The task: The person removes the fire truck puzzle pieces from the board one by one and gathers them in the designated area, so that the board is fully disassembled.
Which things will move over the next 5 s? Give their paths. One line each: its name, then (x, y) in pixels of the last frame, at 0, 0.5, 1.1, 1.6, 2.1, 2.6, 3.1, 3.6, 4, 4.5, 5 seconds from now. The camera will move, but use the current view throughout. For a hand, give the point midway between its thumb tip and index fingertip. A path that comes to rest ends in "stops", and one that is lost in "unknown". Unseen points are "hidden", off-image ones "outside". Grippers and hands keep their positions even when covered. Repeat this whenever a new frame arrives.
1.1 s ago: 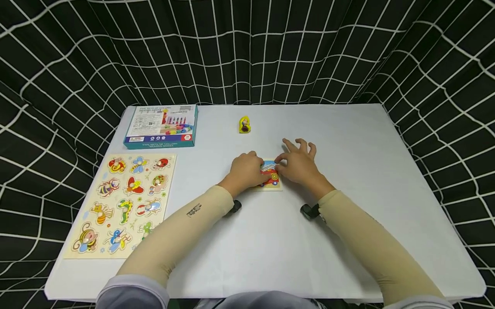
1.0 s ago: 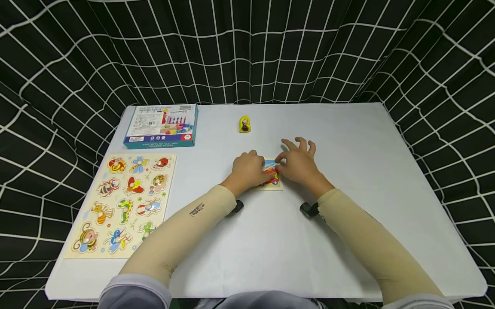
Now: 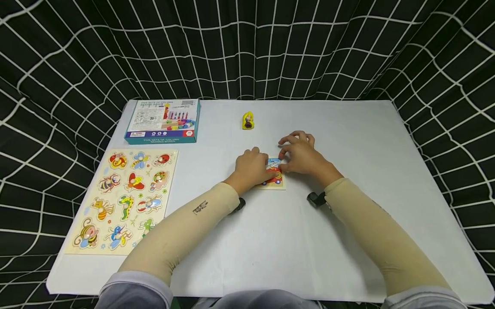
blue sky corner puzzle piece with red tab: (276, 162) (276, 161) (314, 159) (338, 160) stops
blue and green sky edge puzzle piece: (270, 162) (270, 162) (270, 162) (270, 162) (270, 162) (270, 162) (267, 158) (314, 161) (319, 160) stops
left hand: (276, 171) (276, 170) (276, 170) (276, 169) (266, 167) (264, 170) (265, 171) (265, 171) (265, 171) (262, 177) (259, 177)
right hand: (285, 164) (285, 165) (324, 162) (346, 162) (295, 160) (278, 163) (283, 160) (328, 161) (333, 161) (284, 163) (265, 160)

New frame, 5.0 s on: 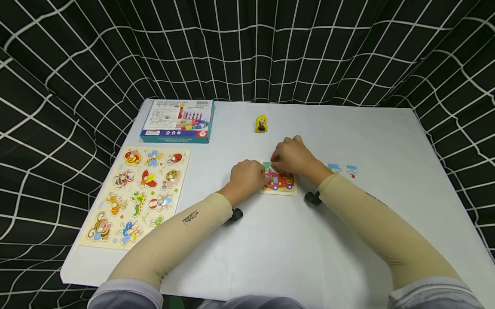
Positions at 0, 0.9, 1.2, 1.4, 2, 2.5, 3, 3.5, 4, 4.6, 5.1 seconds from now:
green tree corner puzzle piece: (268, 166) (285, 162) (311, 167) (315, 166) hidden hidden hidden (315, 165) stops
red puzzle piece with yellow hose reel: (288, 179) (288, 179) (288, 179) (288, 179) (288, 179) (288, 179) (289, 178) (321, 177) (358, 183) stops
left hand: (271, 181) (270, 180) (269, 179) (270, 180) (279, 177) (285, 185) (286, 184) (286, 186) (284, 184) (276, 180) (274, 181)
right hand: (277, 164) (297, 161) (321, 165) (326, 165) (309, 171) (298, 177) (298, 180) (333, 179) (371, 186) (332, 178) (289, 174)

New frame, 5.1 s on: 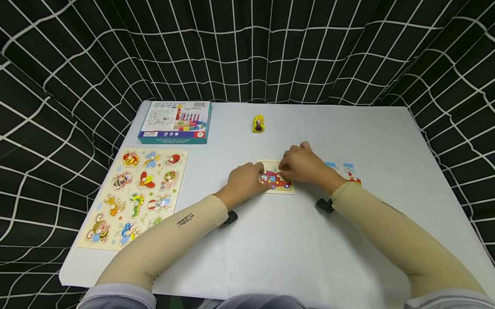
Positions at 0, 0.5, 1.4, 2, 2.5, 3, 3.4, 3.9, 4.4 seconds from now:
red center puzzle piece with blue window: (275, 178) (274, 177) (336, 185) stops
truck windshield puzzle piece: (265, 178) (265, 178) (265, 178) (265, 178) (265, 177) (278, 175) (312, 183) stops
right hand: (286, 173) (285, 172) (347, 183) (306, 174) (277, 177) (291, 175) (326, 184) (309, 184) (295, 188)

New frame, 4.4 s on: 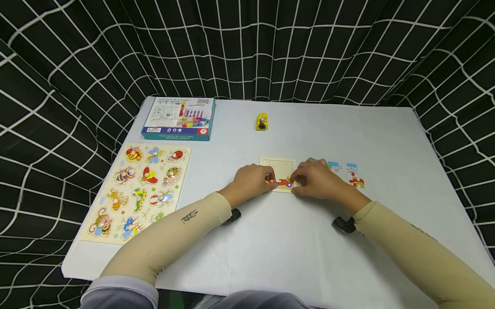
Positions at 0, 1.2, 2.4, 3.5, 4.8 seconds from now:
rear wheel corner puzzle piece: (288, 184) (363, 201) hidden hidden (361, 198)
red truck underside puzzle piece with wheel: (278, 184) (278, 184) (276, 183) (339, 202) hidden
left hand: (279, 183) (279, 184) (271, 183) (272, 182) (268, 180)
right hand: (297, 187) (372, 204) (290, 185) (354, 205) (281, 181)

